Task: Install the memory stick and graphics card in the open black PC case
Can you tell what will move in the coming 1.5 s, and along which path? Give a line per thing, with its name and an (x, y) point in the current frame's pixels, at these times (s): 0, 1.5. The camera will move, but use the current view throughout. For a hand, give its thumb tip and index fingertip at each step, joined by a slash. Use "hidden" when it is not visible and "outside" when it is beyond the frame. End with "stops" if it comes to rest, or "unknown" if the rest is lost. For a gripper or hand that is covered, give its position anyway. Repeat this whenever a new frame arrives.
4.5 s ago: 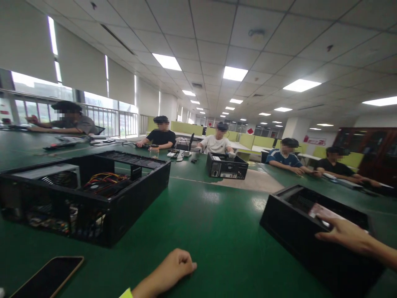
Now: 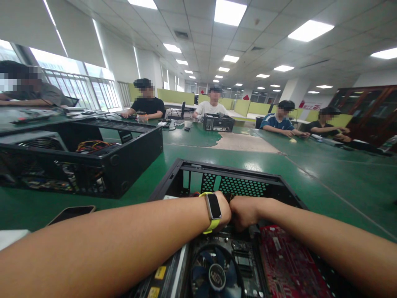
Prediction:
left hand: (217, 233)/(221, 227) (236, 192)/(238, 187)
right hand: (240, 233)/(238, 225) (203, 185)/(201, 158)

